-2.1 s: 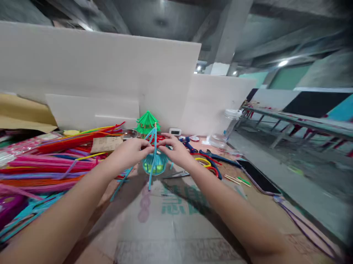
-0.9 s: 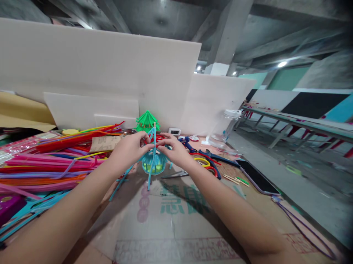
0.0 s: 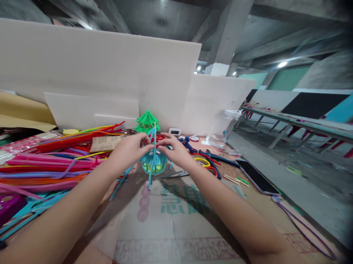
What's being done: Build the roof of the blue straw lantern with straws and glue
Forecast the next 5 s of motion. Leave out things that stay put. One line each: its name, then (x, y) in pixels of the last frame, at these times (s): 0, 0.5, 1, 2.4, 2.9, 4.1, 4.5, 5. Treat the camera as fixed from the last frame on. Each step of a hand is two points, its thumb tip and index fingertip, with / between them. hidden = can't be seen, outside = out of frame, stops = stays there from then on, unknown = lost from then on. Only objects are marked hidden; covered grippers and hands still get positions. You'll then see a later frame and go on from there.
red and yellow scissors: (184, 173) (184, 173) (184, 173) (189, 172) (192, 172) (196, 163) (189, 159) (189, 158)
light blue straw piece: (151, 174) (150, 174) (150, 174) (150, 174) (150, 174) (151, 182) stops
left hand: (155, 146)/(148, 147) (139, 126)/(138, 132) (146, 127)/(144, 133) (131, 152)/(134, 147) (151, 161)/(147, 166) (155, 169)/(152, 176) stops
right hand: (159, 147)/(156, 147) (172, 135)/(170, 134) (181, 126)/(176, 125) (203, 174)/(191, 168) (202, 176)/(189, 168) (193, 170)/(188, 163) (187, 168)/(183, 159) (186, 168)/(182, 158)

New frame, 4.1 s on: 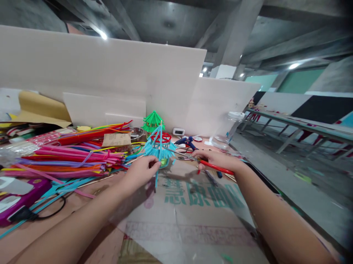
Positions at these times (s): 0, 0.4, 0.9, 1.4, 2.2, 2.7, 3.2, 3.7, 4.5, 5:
red and yellow scissors: (199, 161) (192, 156) (191, 155) (190, 154) (189, 154) (190, 153) (190, 153) (190, 154) (184, 176) (187, 177)
light blue straw piece: (157, 175) (156, 173) (156, 173) (155, 173) (155, 173) (155, 173) (155, 173) (155, 173) (160, 176) (165, 170)
left hand: (161, 163)/(158, 169) (160, 163)/(157, 169) (160, 163)/(156, 170) (159, 163)/(156, 169) (159, 163)/(155, 170) (159, 163)/(154, 170) (159, 163)/(155, 170) (159, 165)/(156, 172) (164, 167)/(160, 173) (168, 166)/(165, 172)
right hand: (195, 166)/(191, 160) (190, 163)/(186, 156) (189, 163)/(185, 155) (187, 162)/(185, 155) (186, 161)/(184, 156) (187, 161)/(184, 156) (187, 162)/(185, 156) (188, 164)/(185, 158) (196, 180)/(182, 176) (165, 158)/(165, 157)

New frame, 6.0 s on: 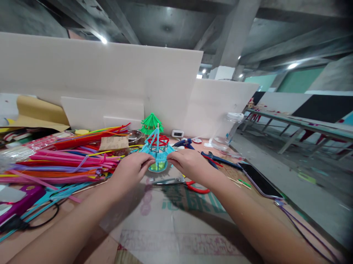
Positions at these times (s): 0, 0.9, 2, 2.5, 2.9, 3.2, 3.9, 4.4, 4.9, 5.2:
left hand: (154, 162)/(154, 165) (146, 154)/(145, 156) (146, 155)/(146, 156) (153, 160)/(154, 162) (149, 157)/(150, 158) (148, 157)/(149, 158) (146, 155)/(147, 156) (149, 156)/(148, 158) unknown
right hand: (171, 160)/(169, 161) (180, 154)/(175, 154) (181, 148)/(180, 150) (168, 161)/(163, 160) (175, 156)/(172, 160) (178, 154)/(176, 157) (181, 158)/(181, 161) (170, 166)/(170, 168) (178, 171)/(178, 174) (187, 158)/(189, 161)

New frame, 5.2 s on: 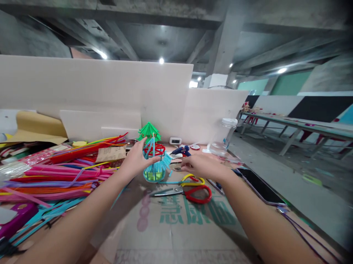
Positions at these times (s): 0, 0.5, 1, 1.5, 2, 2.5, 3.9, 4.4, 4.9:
dark blue glue gun: (182, 150) (182, 150) (182, 150) (187, 144) (185, 137) hidden (179, 144) stops
left hand: (159, 156)/(147, 137) (155, 160)/(151, 141) (150, 158)/(151, 141) (152, 160)/(151, 142) (152, 160)/(151, 143) (154, 162)/(153, 144) stops
right hand: (184, 167)/(186, 170) (190, 159)/(191, 149) (187, 159)/(185, 151) (190, 152)/(190, 150) (180, 143)/(178, 141) unknown

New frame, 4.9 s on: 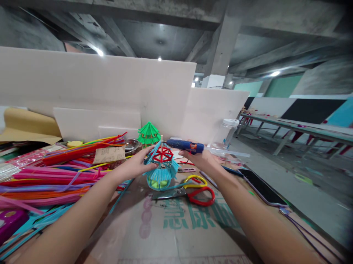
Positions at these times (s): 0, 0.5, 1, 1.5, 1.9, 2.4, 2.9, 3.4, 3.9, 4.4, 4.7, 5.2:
dark blue glue gun: (185, 145) (186, 145) (185, 145) (185, 146) (185, 146) (185, 146) (195, 136) (184, 148) (182, 151) stops
light blue straw piece: (174, 186) (174, 186) (174, 186) (174, 186) (174, 186) (174, 186) (174, 186) (174, 186) (174, 186) (174, 186) (171, 189) (168, 195)
right hand: (180, 152)/(183, 151) (180, 152)/(183, 151) (180, 151)/(183, 151) (180, 152)/(183, 151) (180, 151)/(184, 151) (179, 152)/(183, 152) (190, 141)/(188, 143) (183, 152)/(184, 152) (183, 156)/(184, 152) (186, 169)/(185, 169) (176, 189)/(174, 187) (176, 187)/(172, 192)

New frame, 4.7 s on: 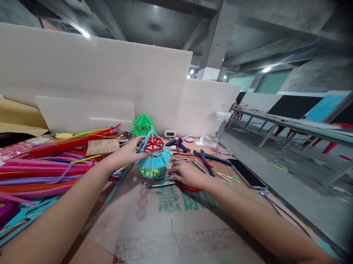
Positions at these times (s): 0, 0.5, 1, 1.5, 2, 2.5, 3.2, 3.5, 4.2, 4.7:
light blue straw piece: (167, 177) (165, 182) (163, 185) (162, 140) (162, 154) (161, 154) (161, 154) (161, 154) (162, 157) (160, 158)
left hand: (151, 154)/(149, 138) (151, 154)/(149, 138) (152, 154)/(149, 138) (152, 154)/(151, 138) (152, 154)/(151, 137) (153, 154)/(152, 138) (153, 155)/(152, 138) (153, 154)/(152, 138) (156, 156)/(156, 138) (156, 156)/(156, 139)
right hand: (171, 177)/(169, 175) (171, 176)/(167, 180) (167, 183)/(166, 184) (159, 130)/(161, 137) (158, 142)/(160, 148) (158, 142)/(160, 148) (158, 143)/(160, 148) (157, 143)/(159, 149) (159, 139)/(160, 146) (160, 138)/(159, 146)

